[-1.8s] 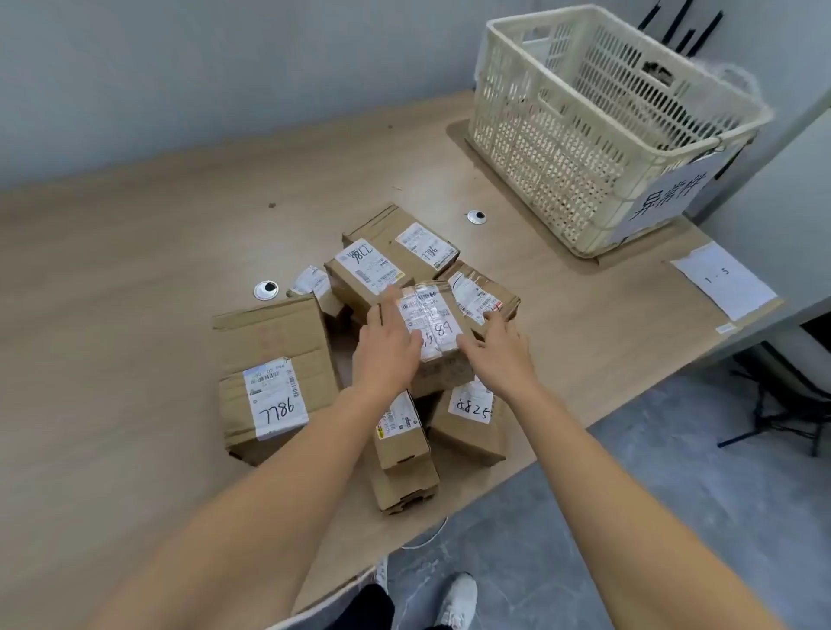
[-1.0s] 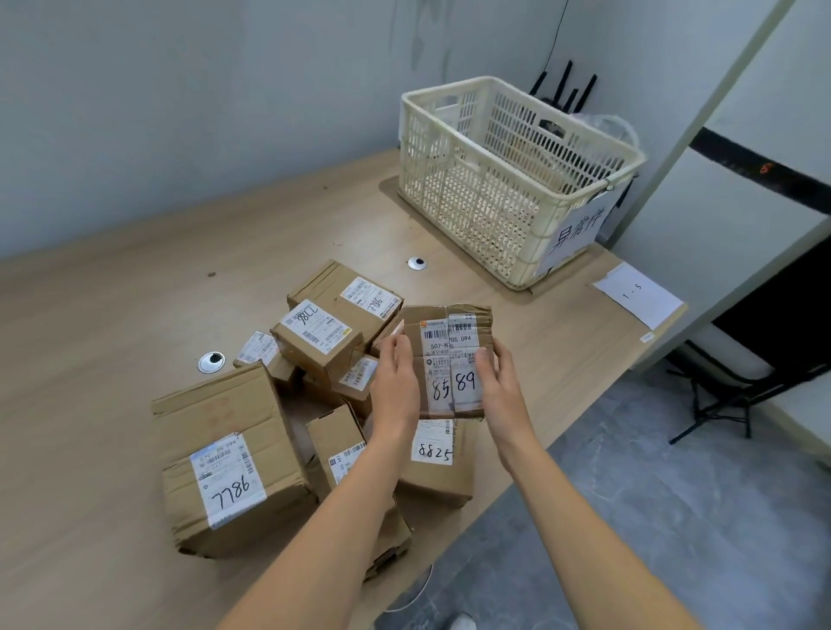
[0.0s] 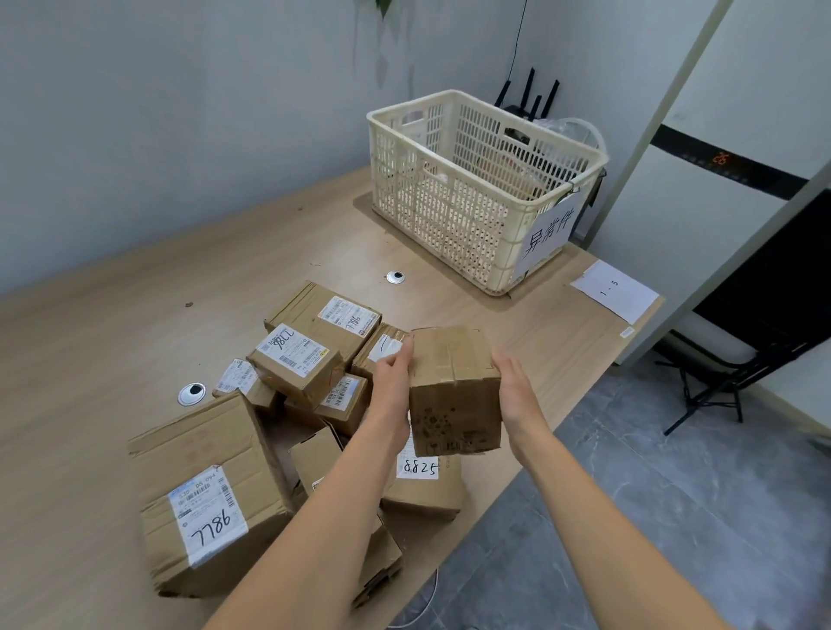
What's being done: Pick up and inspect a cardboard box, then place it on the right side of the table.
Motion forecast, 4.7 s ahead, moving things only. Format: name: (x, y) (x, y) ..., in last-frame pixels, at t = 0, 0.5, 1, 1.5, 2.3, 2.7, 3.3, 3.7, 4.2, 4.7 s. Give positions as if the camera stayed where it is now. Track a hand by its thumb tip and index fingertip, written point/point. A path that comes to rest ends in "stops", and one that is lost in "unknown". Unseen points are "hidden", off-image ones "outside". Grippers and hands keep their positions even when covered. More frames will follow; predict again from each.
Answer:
small cardboard box marked 8589: (454, 390) (461, 386) (464, 399) (460, 411) (463, 386) (467, 382) (479, 384) (473, 384) (476, 393) (471, 385)
left hand: (413, 338)/(419, 355) (413, 344)/(422, 356) (409, 349)/(432, 353) (410, 368)/(435, 369) (418, 376)/(433, 370) (429, 363)/(435, 368) (436, 375)/(433, 368) (434, 377)/(443, 385) (427, 379)/(437, 384) (441, 386)/(432, 395)
right hand: (498, 349)/(477, 355) (508, 348)/(492, 352) (514, 356)/(484, 369) (520, 351)/(492, 363) (500, 361)/(480, 364) (490, 374)/(484, 374) (506, 375)/(492, 370) (505, 380)/(498, 377) (501, 387)/(501, 365) (515, 388)/(505, 385)

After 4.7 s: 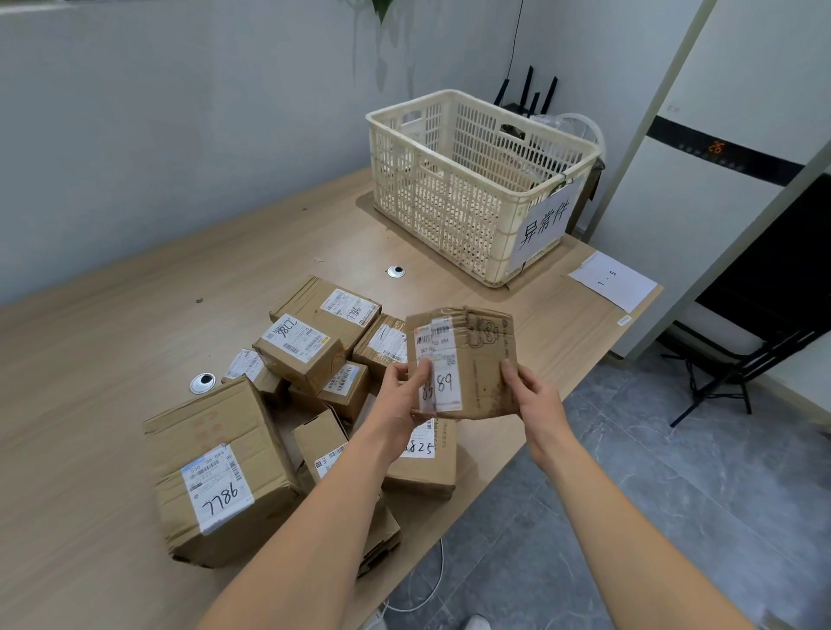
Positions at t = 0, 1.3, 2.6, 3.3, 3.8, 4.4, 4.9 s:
small cardboard box marked 8589: (461, 362) (598, 354) (617, 258) (579, 254) (576, 256) (589, 242) (590, 245)
left hand: (431, 363)/(424, 373) (620, 345)/(603, 345) (633, 228)/(625, 235) (603, 228)/(589, 238) (600, 235)/(592, 237) (600, 231)/(595, 235) (599, 268)/(596, 273)
right hand: (502, 364)/(494, 363) (678, 360)/(663, 353) (672, 231)/(660, 236) (609, 226)/(609, 224) (602, 237)/(601, 225) (616, 228)/(616, 221) (620, 262)/(615, 256)

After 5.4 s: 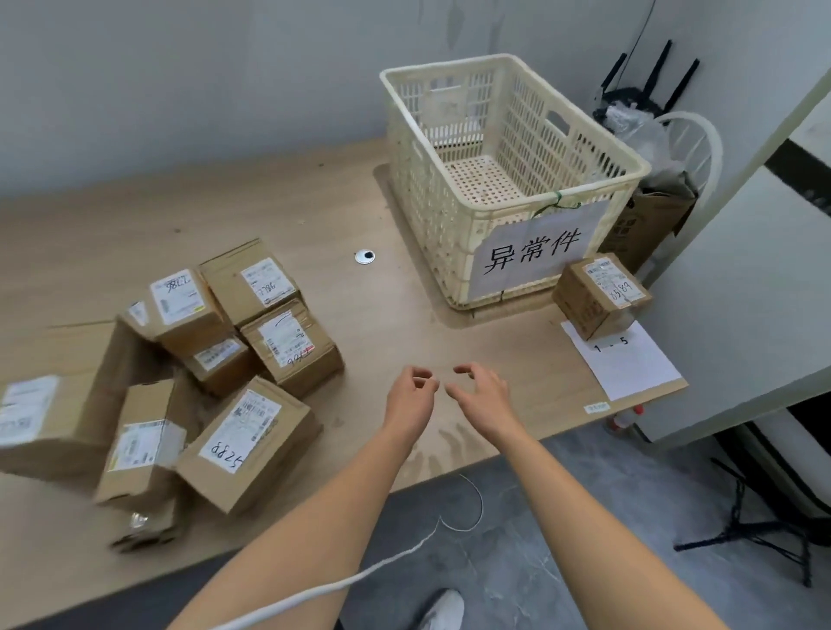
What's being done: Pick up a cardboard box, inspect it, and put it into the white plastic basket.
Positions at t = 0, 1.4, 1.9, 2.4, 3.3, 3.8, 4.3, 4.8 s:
cardboard box marked 8825: (247, 442) (311, 447) (364, 483) (386, 471) (468, 448) (569, 415) (627, 348) (668, 142)
left hand: (430, 378)/(431, 375) (247, 425)/(259, 436) (299, 472)/(261, 401) (310, 428)/(344, 451) (441, 430)/(441, 396) (568, 422)/(530, 367) (626, 345)/(592, 311) (653, 151)/(605, 126)
right hand: (450, 383)/(454, 371) (310, 448)/(333, 444) (362, 499)/(377, 504) (414, 485)/(414, 494) (493, 465)/(505, 468) (616, 425)/(623, 423) (674, 348)/(677, 353) (715, 136)/(711, 144)

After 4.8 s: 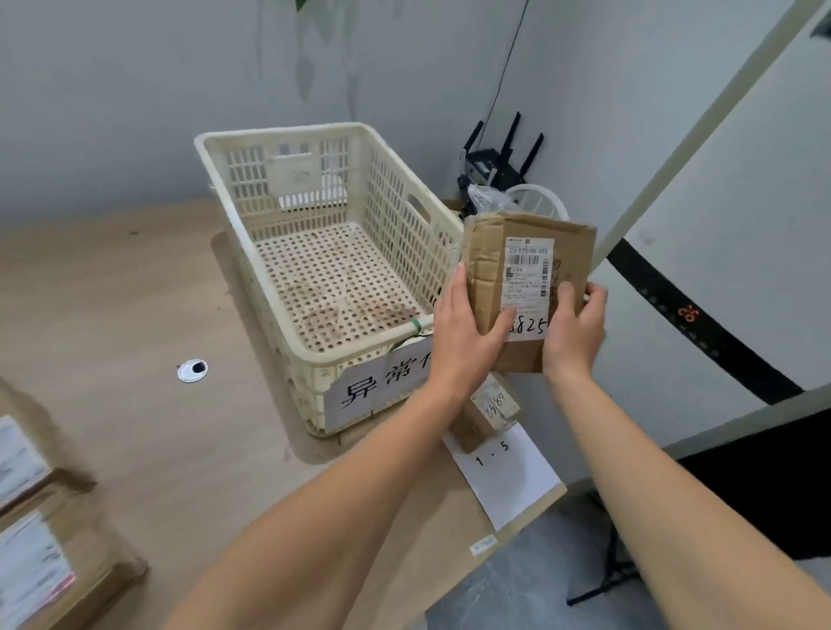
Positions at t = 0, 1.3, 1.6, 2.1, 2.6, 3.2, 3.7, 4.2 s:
cardboard box marked 8825: (526, 292) (419, 311) (418, 308) (424, 318) stops
left hand: (511, 303)/(459, 261) (403, 338)/(405, 343) (403, 308)/(402, 311) (426, 283)/(433, 285) (458, 412)/(456, 406) (285, 591)/(285, 573) outside outside
right hand: (571, 286)/(567, 289) (416, 320)/(426, 318) (425, 285)/(431, 290) (444, 297)/(442, 304) (481, 407)/(488, 382) (329, 586)/(340, 547) outside outside

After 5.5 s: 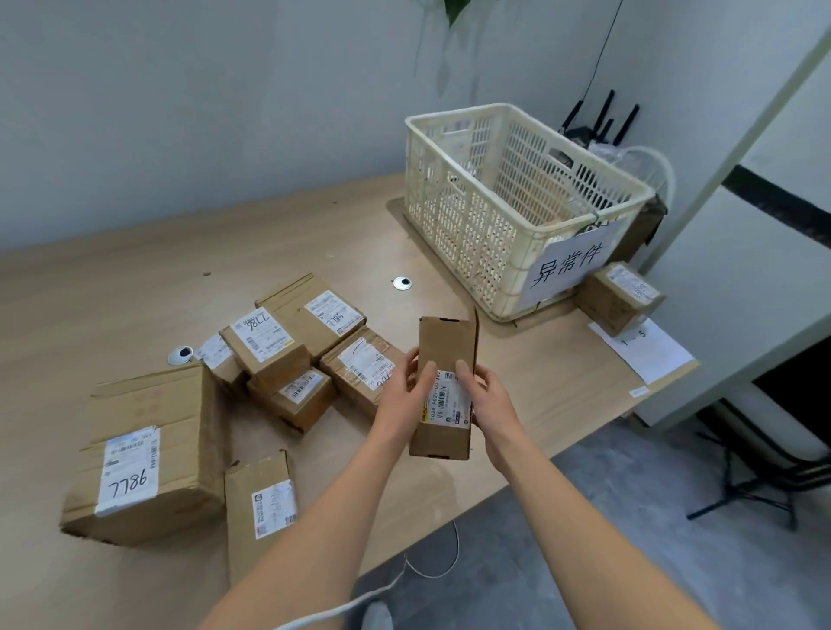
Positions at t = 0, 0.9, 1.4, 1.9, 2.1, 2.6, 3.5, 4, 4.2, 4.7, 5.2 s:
narrow cardboard box with a yellow-marked label: (444, 387) (482, 396) (547, 394) (633, 364) (646, 351) (652, 282) (539, 188) (520, 259) (523, 264) (537, 238) hidden
left hand: (434, 363)/(423, 351) (478, 388)/(462, 363) (539, 381)/(528, 362) (627, 349)/(616, 338) (641, 339)/(630, 327) (641, 276)/(631, 264) (522, 158)/(507, 187) unknown
right hand: (454, 366)/(458, 367) (500, 376)/(488, 379) (583, 379)/(576, 380) (643, 357)/(656, 349) (658, 344)/(668, 336) (657, 277)/(671, 267) (541, 182)/(540, 179) (519, 245)/(521, 257) (524, 253)/(528, 258) (543, 207)/(554, 215) (600, 208)/(595, 210)

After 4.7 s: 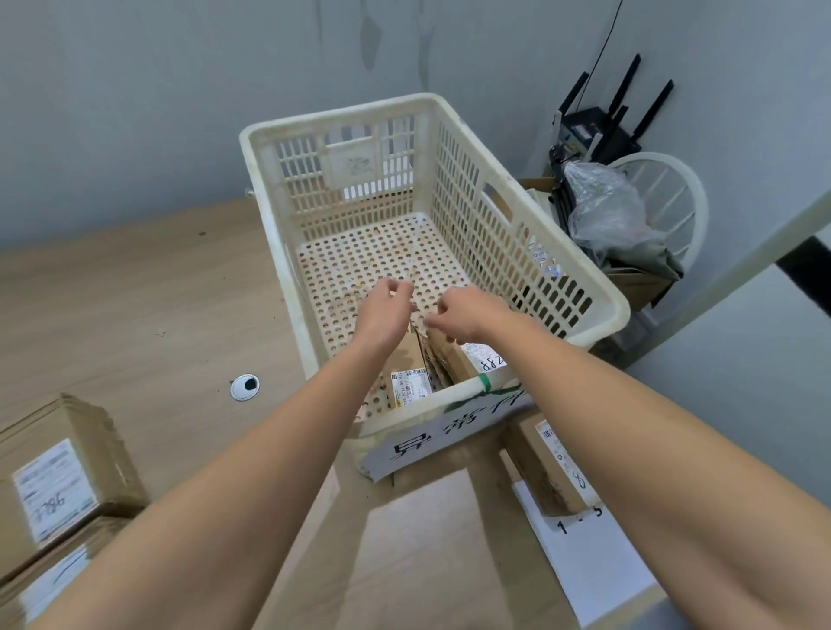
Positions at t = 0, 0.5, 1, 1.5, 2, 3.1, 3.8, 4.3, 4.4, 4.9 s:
left hand: (405, 279)/(407, 288) (439, 366)/(442, 379) (481, 604)/(472, 613) outside outside outside outside outside outside outside
right hand: (428, 317)/(447, 332) (484, 390)/(484, 377) (551, 589)/(557, 544) outside outside outside outside outside outside outside

